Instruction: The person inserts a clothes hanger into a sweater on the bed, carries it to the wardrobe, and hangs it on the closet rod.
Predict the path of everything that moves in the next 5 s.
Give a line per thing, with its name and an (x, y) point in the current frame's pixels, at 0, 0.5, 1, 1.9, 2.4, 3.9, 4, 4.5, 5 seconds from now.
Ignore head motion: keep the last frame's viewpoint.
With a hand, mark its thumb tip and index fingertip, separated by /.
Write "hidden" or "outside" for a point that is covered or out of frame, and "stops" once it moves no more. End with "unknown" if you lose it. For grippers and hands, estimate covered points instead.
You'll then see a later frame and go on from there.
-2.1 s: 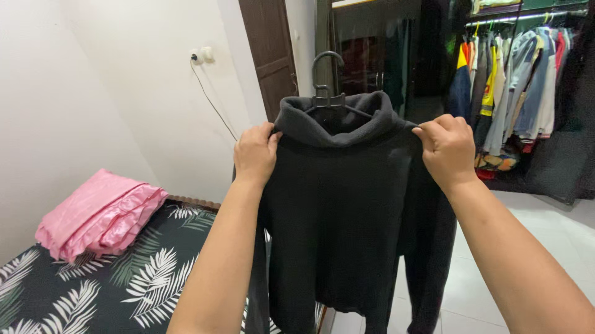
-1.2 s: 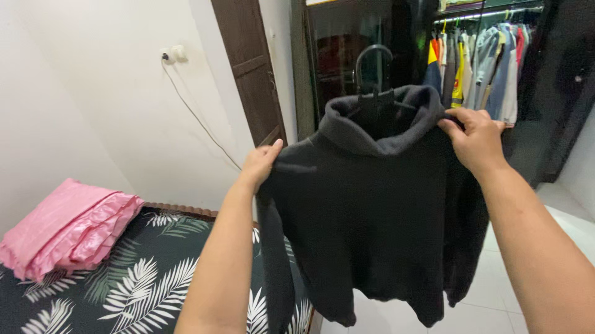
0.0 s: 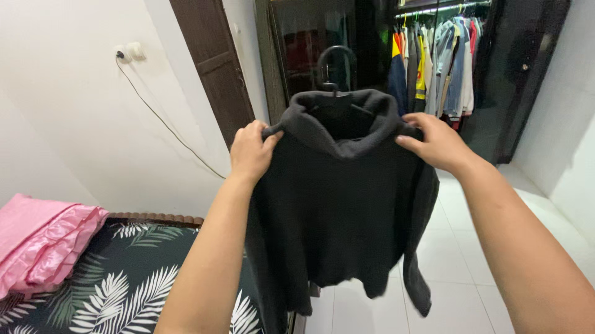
dark grey turtleneck sweater on a black hanger: (335, 199) (356, 200) (362, 210) (371, 208) (392, 187) (483, 120) stops
left hand: (280, 134)/(267, 134) (273, 139)/(271, 125) (272, 155)/(263, 144) (326, 139)/(321, 132) (350, 124)/(346, 127) (415, 80)/(406, 72) (410, 79)/(409, 77) (413, 49)/(408, 64) (441, 65)/(431, 72)
right hand: (399, 140)/(407, 120) (421, 118)/(421, 112) (432, 117)/(433, 112) (446, 135)/(454, 134) (456, 117)/(462, 110) (567, 46)/(570, 50) (582, 40)/(584, 44) (580, 49)/(571, 55) (529, 57)/(534, 52)

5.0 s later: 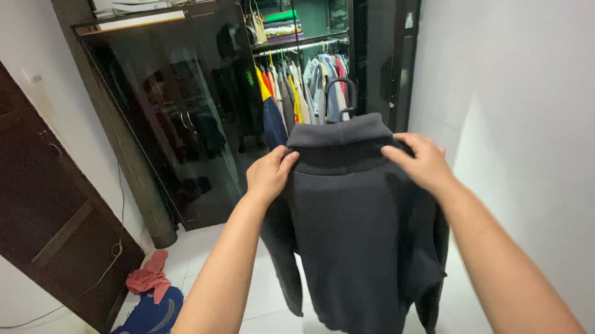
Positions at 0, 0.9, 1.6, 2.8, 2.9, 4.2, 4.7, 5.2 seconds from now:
dark grey turtleneck sweater on a black hanger: (351, 227) (361, 185) (345, 142) (325, 113) (324, 113) (321, 115) (316, 98) (318, 102)
light blue and navy jacket: hidden hidden hidden (309, 67) (309, 67) (309, 67) (309, 67) (330, 88)
beige jacket: hidden hidden hidden hidden hidden (328, 69) (330, 80) (345, 83)
left hand: (296, 154)/(288, 158) (317, 108)/(306, 113) (347, 106)/(344, 99) (333, 83)/(327, 89) (332, 83)/(327, 88) (312, 81)/(313, 81) (308, 83)/(309, 81) (305, 79)/(304, 82)
right hand: (388, 149)/(392, 140) (399, 125)/(401, 130) (358, 104)/(365, 110) (330, 90)/(331, 88) (328, 90)/(331, 88) (327, 96)/(335, 96) (328, 104)/(338, 101) (346, 90)/(349, 84)

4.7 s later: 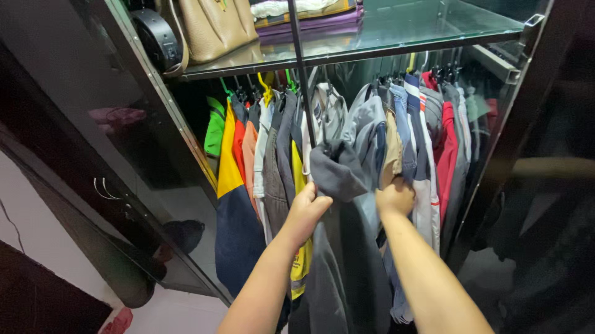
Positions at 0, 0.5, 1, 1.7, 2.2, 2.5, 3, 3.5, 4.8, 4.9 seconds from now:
dark grey turtleneck sweater on a black hanger: (342, 250) (343, 265) (342, 242) (335, 197) (344, 204) (338, 215) (346, 201) (351, 179) (365, 191) (364, 187)
light grey sweatshirt with red print: (331, 121) (331, 121) (331, 121) (331, 121) (331, 121) (331, 121) (331, 121) (331, 121) (328, 164) (322, 166)
light blue and navy jacket: (367, 153) (391, 193) (384, 194) (363, 177) (362, 177) (363, 193) (388, 181) (386, 159) (403, 154) (405, 155)
beige jacket: (391, 158) (432, 208) (410, 207) (389, 186) (384, 184) (386, 204) (407, 194) (394, 167) (417, 172) (418, 168)
left hand: (329, 199)/(334, 183) (323, 192)/(321, 186) (338, 155)/(328, 152) (330, 118)/(325, 115) (332, 186)/(337, 186) (331, 214)/(328, 209) (362, 223)/(344, 217) (361, 240)/(358, 223) (314, 203)/(309, 200) (302, 204)/(298, 203)
right hand: (377, 189)/(399, 184) (426, 193)/(438, 175) (405, 204)/(410, 180) (386, 215)/(399, 192) (380, 222)/(395, 211) (387, 228)/(395, 217) (400, 218)/(409, 207) (368, 218)/(398, 205) (417, 218)/(430, 197) (418, 211)/(429, 190)

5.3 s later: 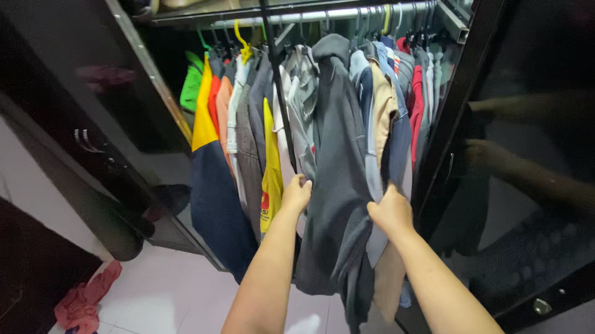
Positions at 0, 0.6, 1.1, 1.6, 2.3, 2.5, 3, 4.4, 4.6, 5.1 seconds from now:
dark grey turtleneck sweater on a black hanger: (339, 172) (342, 167) (341, 168) (351, 153) (336, 171) (336, 171) (336, 171) (336, 171) (363, 141) (369, 146)
light grey sweatshirt with red print: (303, 139) (305, 143) (295, 163) (311, 161) (306, 172) (301, 175) (299, 167) (316, 147) (313, 153) (318, 147)
light blue and navy jacket: (370, 153) (366, 147) (386, 148) (386, 148) (364, 184) (352, 177) (352, 174) (380, 120) (398, 97) (390, 100)
beige jacket: (384, 153) (386, 161) (402, 154) (402, 154) (386, 184) (378, 181) (391, 178) (407, 127) stops
left hand: (309, 183)/(301, 177) (306, 175)/(302, 174) (305, 196)/(285, 183) (306, 208)/(299, 195) (311, 151)/(286, 136) (313, 145)/(274, 142) (325, 183)/(309, 148) (307, 185)/(297, 185) (291, 185)/(289, 185) (312, 201)/(302, 197)
right hand: (374, 202)/(392, 180) (377, 218)/(397, 195) (345, 213)/(340, 193) (370, 207)/(373, 202) (356, 157)/(352, 138) (342, 170)/(359, 130) (362, 187)/(361, 160) (359, 188)/(363, 185) (399, 179)/(400, 177) (380, 206)/(395, 200)

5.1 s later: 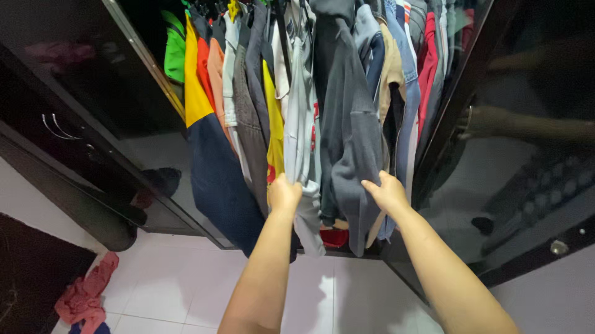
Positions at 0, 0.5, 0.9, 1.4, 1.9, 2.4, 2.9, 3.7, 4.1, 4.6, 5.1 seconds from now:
dark grey turtleneck sweater on a black hanger: (351, 125) (346, 127) (340, 140) (306, 135) stops
light grey sweatshirt with red print: (301, 130) (292, 137) (300, 157) (286, 156) (286, 156) (277, 148) (277, 136) (292, 133) (284, 136) (284, 131) (276, 129)
left hand: (299, 182)/(289, 179) (290, 184)/(281, 172) (297, 195)/(288, 179) (268, 129)/(267, 128) (236, 71)/(244, 72) (229, 66)/(227, 63) (229, 72)/(225, 71) (233, 69)/(226, 63) stops
right hand: (363, 182)/(378, 176) (358, 186)/(367, 170) (339, 198)/(351, 182) (334, 128)/(343, 116) (269, 75)/(277, 64) (259, 72)/(272, 69) (260, 76)/(260, 72) (306, 67)/(310, 58) (284, 74)/(295, 65) (288, 77)/(287, 73) (283, 80)/(286, 72)

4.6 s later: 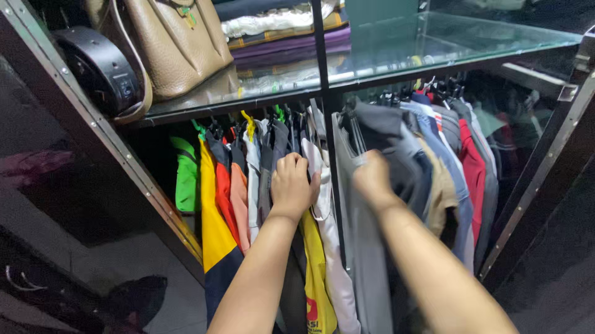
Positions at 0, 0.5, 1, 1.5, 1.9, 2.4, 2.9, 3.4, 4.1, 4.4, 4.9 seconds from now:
dark grey turtleneck sweater on a black hanger: (395, 190) (395, 190) (395, 190) (395, 190) (395, 190) (395, 190) (395, 190) (393, 260) (413, 247) (448, 248) (435, 246)
light grey sweatshirt with red print: (364, 227) (361, 229) (368, 227) (388, 232) (410, 255) (386, 263) (368, 276) (348, 279) (362, 261) (377, 252) (391, 241)
left hand: (317, 175)/(307, 166) (320, 176)/(308, 167) (320, 180)/(307, 159) (329, 205)/(316, 185) (413, 267)/(409, 248) (321, 185)/(313, 170) (324, 188)/(320, 183) (277, 169)/(276, 161) (386, 261)/(367, 229) (396, 272)/(368, 253) (435, 257)/(404, 235)
right hand: (364, 166)/(361, 161) (364, 172)/(365, 162) (371, 220)/(383, 201) (419, 224)/(420, 215) (405, 261)/(411, 238) (371, 192)/(368, 171) (332, 204)/(329, 181) (401, 178)/(415, 162) (398, 243)/(407, 225) (470, 255)/(470, 243) (437, 313)/(438, 285)

